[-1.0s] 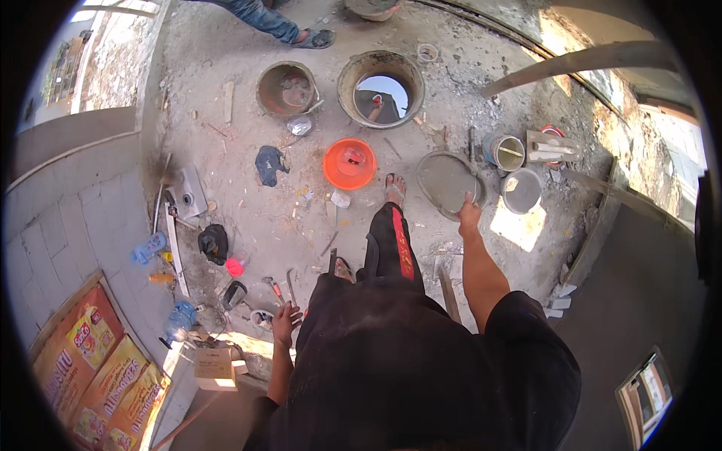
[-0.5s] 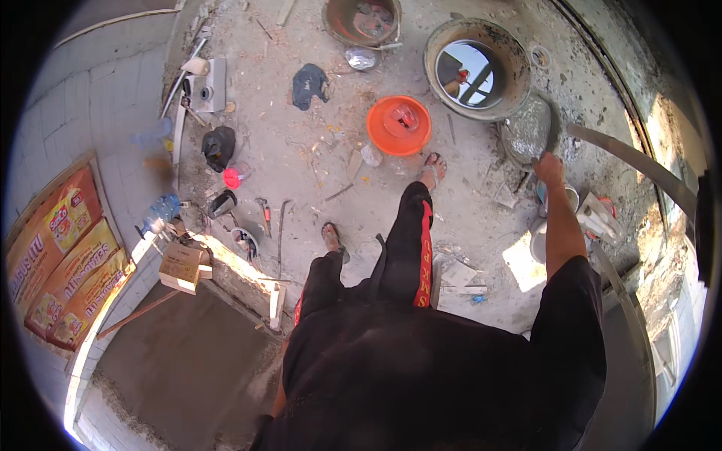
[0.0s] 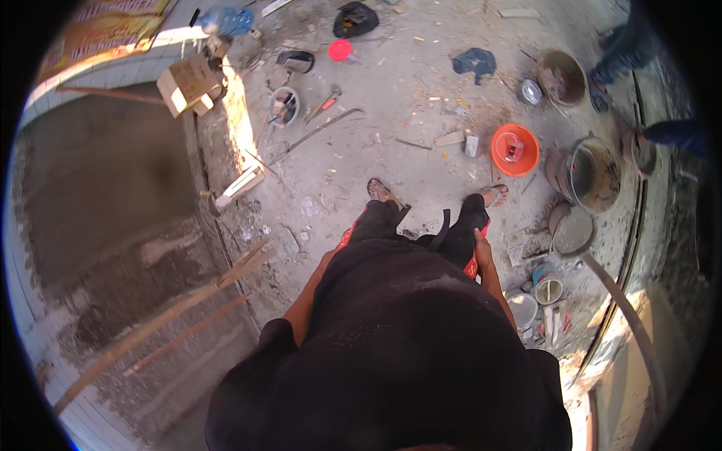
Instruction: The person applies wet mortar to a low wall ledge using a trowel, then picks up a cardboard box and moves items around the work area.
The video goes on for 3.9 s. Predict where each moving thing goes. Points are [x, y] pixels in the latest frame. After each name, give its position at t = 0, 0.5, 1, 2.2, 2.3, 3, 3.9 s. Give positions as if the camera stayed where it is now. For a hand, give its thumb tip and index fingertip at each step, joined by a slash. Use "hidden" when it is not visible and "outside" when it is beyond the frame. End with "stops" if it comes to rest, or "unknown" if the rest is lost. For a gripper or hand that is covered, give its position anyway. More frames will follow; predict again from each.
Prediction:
long wooden plastering float: [239, 187] [239, 187] [239, 187] [239, 187] [239, 187] [239, 187] [176, 194]
left hand: [347, 253]/[347, 247] [334, 244]/[346, 246] [321, 235]/[332, 236] [249, 189]/[255, 186] [254, 189]/[258, 185] [247, 216]/[243, 224] [237, 209]/[244, 214]
right hand: [479, 230]/[471, 235] [417, 198]/[428, 204] [312, 124]/[327, 123] [332, 154]/[341, 150] [331, 152]/[340, 148] [242, 178]/[248, 171] [184, 196]/[187, 191]

